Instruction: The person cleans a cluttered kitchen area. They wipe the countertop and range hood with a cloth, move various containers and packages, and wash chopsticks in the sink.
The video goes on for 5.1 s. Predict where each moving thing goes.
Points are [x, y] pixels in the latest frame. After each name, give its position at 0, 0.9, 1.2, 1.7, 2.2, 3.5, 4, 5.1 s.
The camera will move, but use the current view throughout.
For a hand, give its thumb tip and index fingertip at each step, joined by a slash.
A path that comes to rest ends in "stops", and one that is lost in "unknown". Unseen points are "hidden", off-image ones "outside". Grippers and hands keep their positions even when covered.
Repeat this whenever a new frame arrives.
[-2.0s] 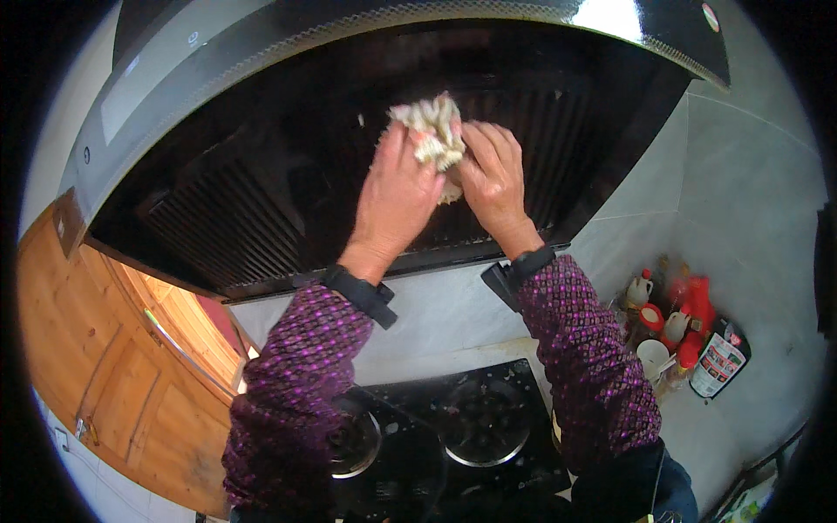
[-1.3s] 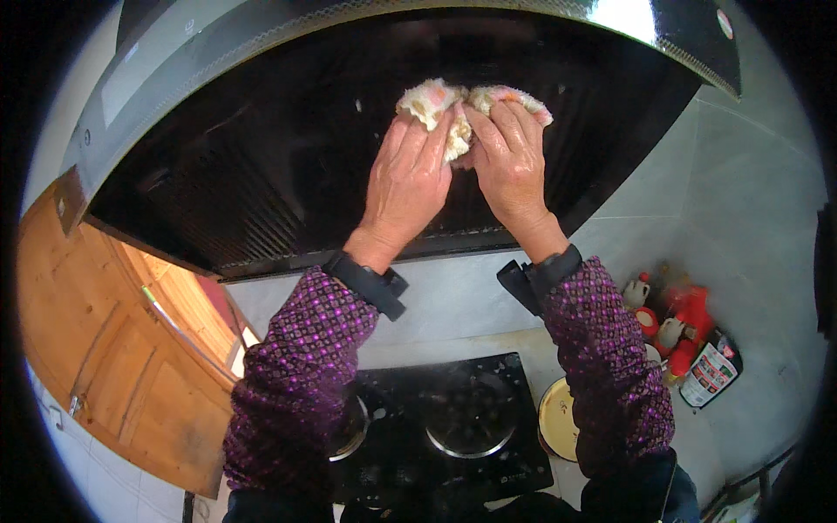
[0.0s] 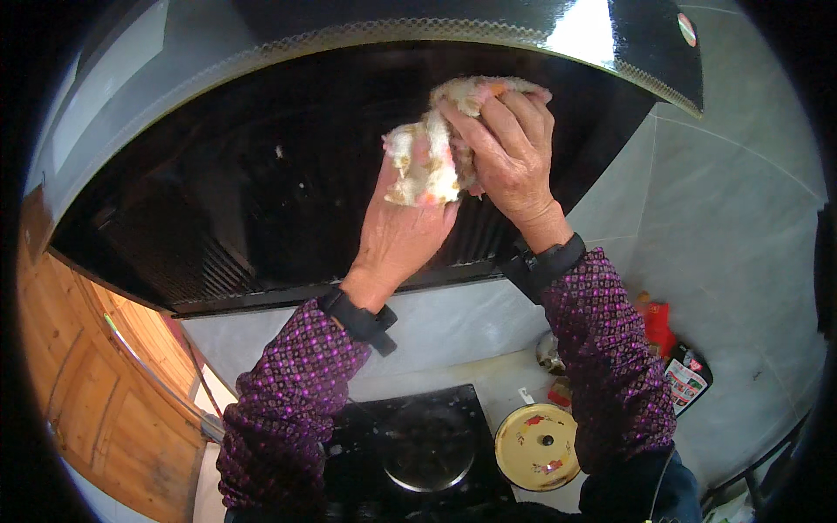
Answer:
white and pink cleaning cloth: [445, 137] [446, 198] [436, 241] [312, 181] [334, 239] [281, 159] [325, 257] [452, 259]
left hand: [451, 203]/[446, 155] [442, 224]/[447, 189] [437, 271]/[438, 237] [319, 209]/[316, 173] [330, 258]/[320, 241] [300, 208]/[284, 169] [342, 285]/[331, 250] [443, 291]/[447, 260]
right hand: [467, 146]/[452, 115] [467, 189]/[468, 183] [454, 234]/[452, 220] [330, 210]/[319, 184] [356, 250]/[342, 224] [319, 197]/[287, 154] [353, 270]/[330, 246] [465, 260]/[468, 240]

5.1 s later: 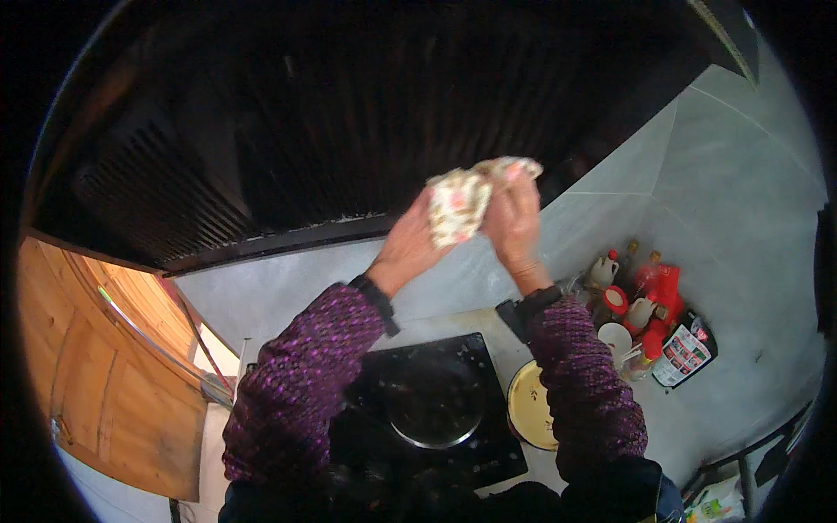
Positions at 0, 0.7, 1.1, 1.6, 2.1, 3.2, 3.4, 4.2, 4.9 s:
white and pink cleaning cloth: [473, 196] [472, 221] [391, 228] [486, 209] [313, 244] [397, 218] [325, 226] [259, 197] [210, 209]
left hand: [462, 231]/[468, 197] [442, 241]/[456, 221] [395, 249]/[400, 227] [498, 229]/[490, 213] [317, 258]/[319, 249] [381, 230]/[388, 236] [302, 233]/[312, 238] [236, 227]/[235, 218] [200, 241]/[195, 225]
right hand: [488, 198]/[493, 176] [468, 225]/[479, 203] [409, 232]/[406, 211] [494, 211]/[500, 208] [326, 243]/[332, 241] [396, 210]/[403, 209] [325, 221]/[330, 219] [262, 207]/[251, 199] [224, 217]/[209, 209]

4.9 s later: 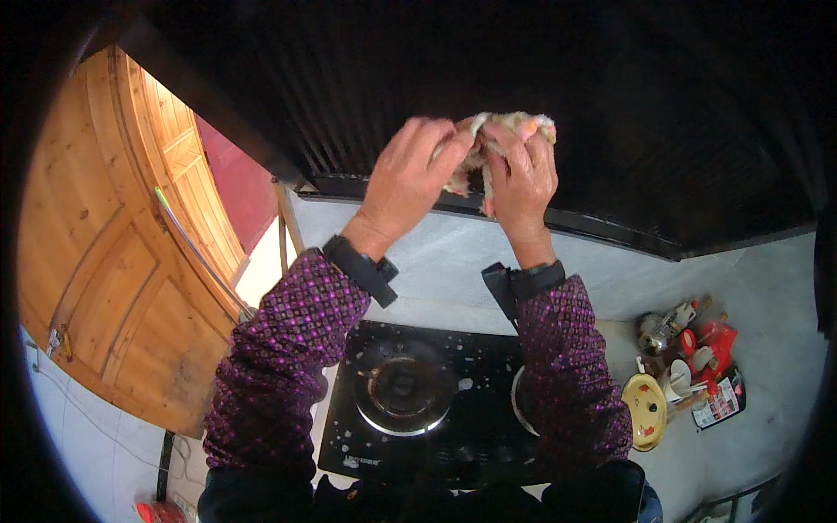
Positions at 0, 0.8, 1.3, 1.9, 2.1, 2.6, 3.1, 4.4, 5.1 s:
white and pink cleaning cloth: [489, 144] [437, 154] [393, 193] [336, 182] [336, 182] [452, 194] [524, 212] [294, 170] [278, 166]
left hand: [449, 172]/[459, 152] [397, 177]/[401, 162] [367, 212]/[368, 201] [325, 205]/[322, 200] [325, 200]/[321, 193] [445, 211]/[442, 201] [472, 228]/[481, 211] [266, 251]/[276, 240] [253, 238]/[268, 220]
right hand: [492, 160]/[491, 144] [447, 168]/[440, 152] [396, 205]/[385, 192] [330, 197]/[321, 190] [340, 196]/[328, 186] [457, 209]/[449, 195] [521, 207]/[543, 203] [290, 186]/[277, 177] [280, 184]/[275, 165]

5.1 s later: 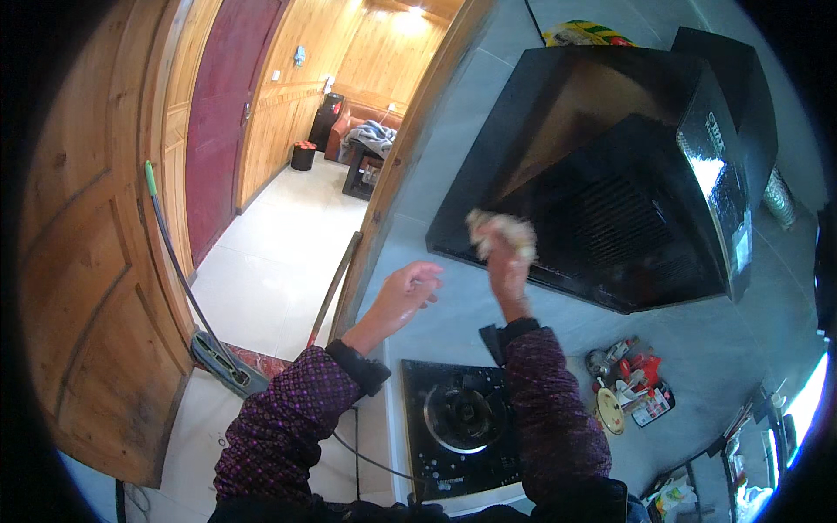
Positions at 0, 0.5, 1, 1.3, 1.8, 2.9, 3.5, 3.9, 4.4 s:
white and pink cleaning cloth: [500, 233] [458, 310] [524, 157] [484, 165] [583, 67] [577, 468] outside outside outside
left hand: [437, 285]/[440, 268] [480, 329]/[476, 286] [526, 166]/[519, 145] [494, 152]/[497, 162] [584, 67]/[566, 55] [581, 457]/[583, 459] [633, 518]/outside outside outside
right hand: [495, 247]/[495, 230] [475, 310]/[475, 295] [522, 354]/[522, 341] [510, 394]/[510, 384] [506, 405]/[504, 396] outside outside outside outside

